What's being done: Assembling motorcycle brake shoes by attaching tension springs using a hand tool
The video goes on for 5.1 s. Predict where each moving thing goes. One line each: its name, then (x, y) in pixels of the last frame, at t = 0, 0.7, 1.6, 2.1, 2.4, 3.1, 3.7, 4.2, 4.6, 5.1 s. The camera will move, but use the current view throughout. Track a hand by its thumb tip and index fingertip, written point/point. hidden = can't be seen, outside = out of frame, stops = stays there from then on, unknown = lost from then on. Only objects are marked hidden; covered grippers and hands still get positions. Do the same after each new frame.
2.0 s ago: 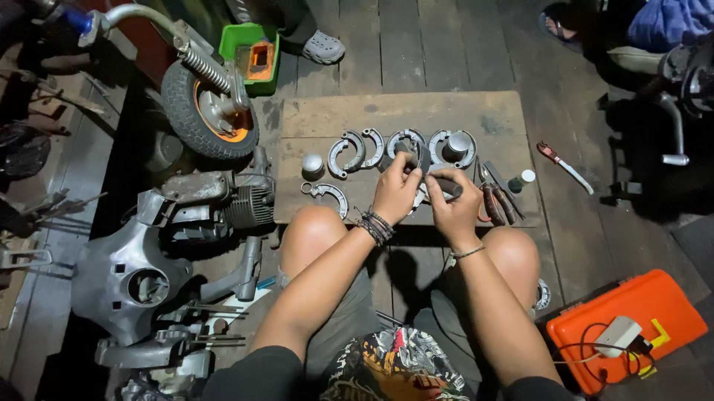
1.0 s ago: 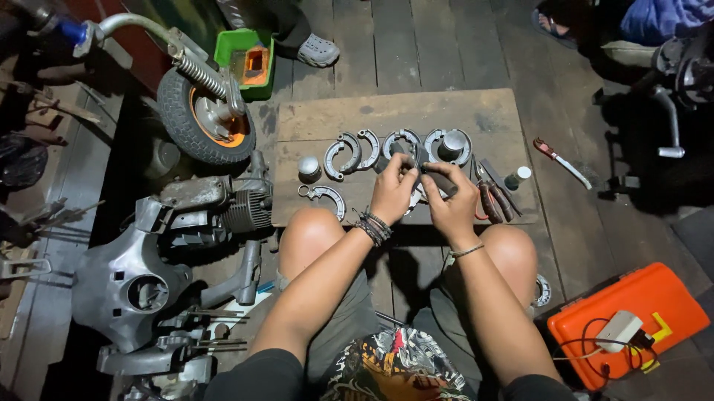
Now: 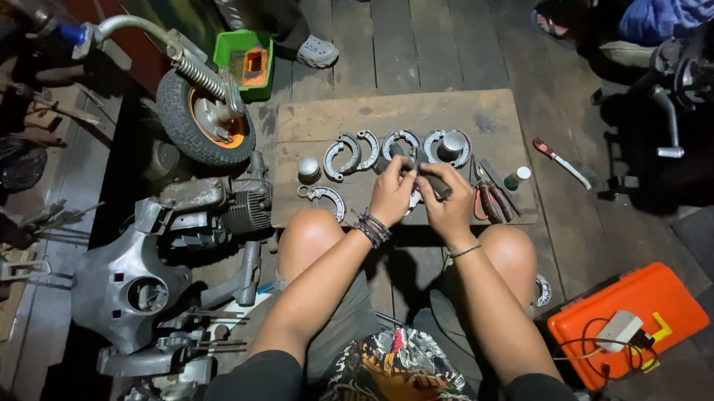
left hand: (412, 174)/(413, 168) (407, 171)/(409, 166) (404, 167)/(404, 161) (409, 171)/(409, 167) (406, 169)/(407, 164) (412, 174)/(414, 169) (409, 171)/(408, 164) (410, 173)/(410, 168) (401, 167)/(401, 162) (397, 159)/(394, 158)

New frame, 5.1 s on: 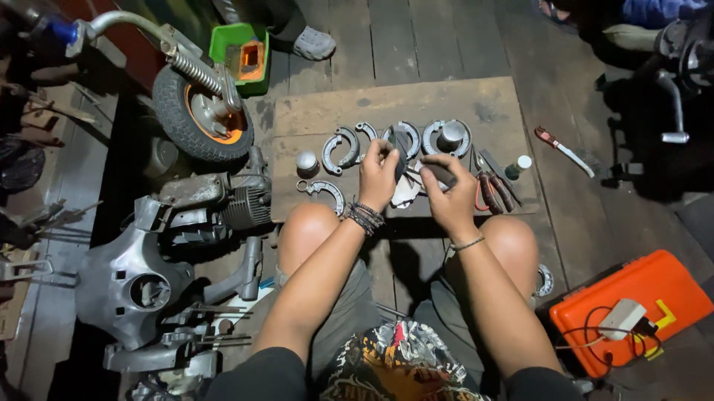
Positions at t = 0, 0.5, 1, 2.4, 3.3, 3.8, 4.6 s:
left hand: (395, 151)/(392, 150) (406, 159)/(404, 161) stops

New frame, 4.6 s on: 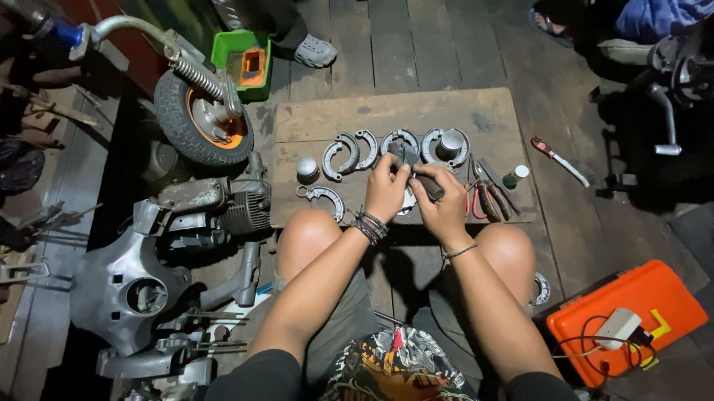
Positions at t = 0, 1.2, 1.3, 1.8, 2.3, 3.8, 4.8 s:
right hand: (412, 179)/(414, 170) (414, 178)/(418, 174) (418, 175)/(421, 169) stops

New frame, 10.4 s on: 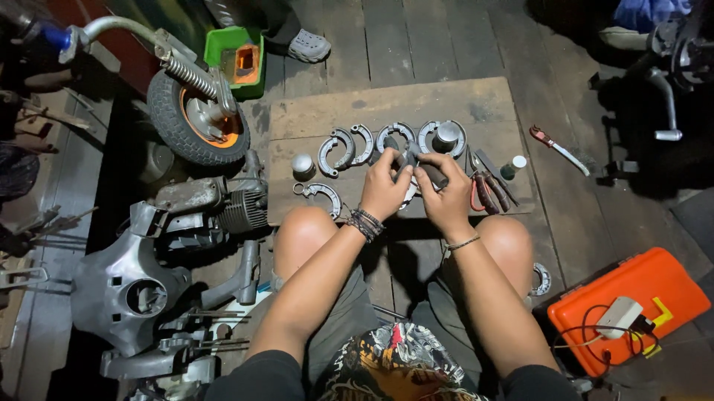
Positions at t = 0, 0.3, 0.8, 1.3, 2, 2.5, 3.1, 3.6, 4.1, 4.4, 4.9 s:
curved brake shoe with dark lining: (434, 175) (432, 176) (451, 170) (438, 175) stops
left hand: (409, 170)/(403, 165) (405, 167)/(401, 162) (406, 163)/(400, 163) (405, 160)/(399, 165) (395, 152)/(389, 159) (405, 162)/(397, 165) (398, 156)/(390, 161) (400, 159)/(393, 162) (398, 156)/(390, 161) (401, 159)/(394, 165) (402, 161)/(395, 165)
right hand: (417, 167)/(420, 159) (415, 168)/(418, 161) (438, 160)/(439, 154) (418, 167)/(421, 159) (417, 169)/(418, 158) (415, 170)/(416, 157) (419, 170)/(419, 159) stops

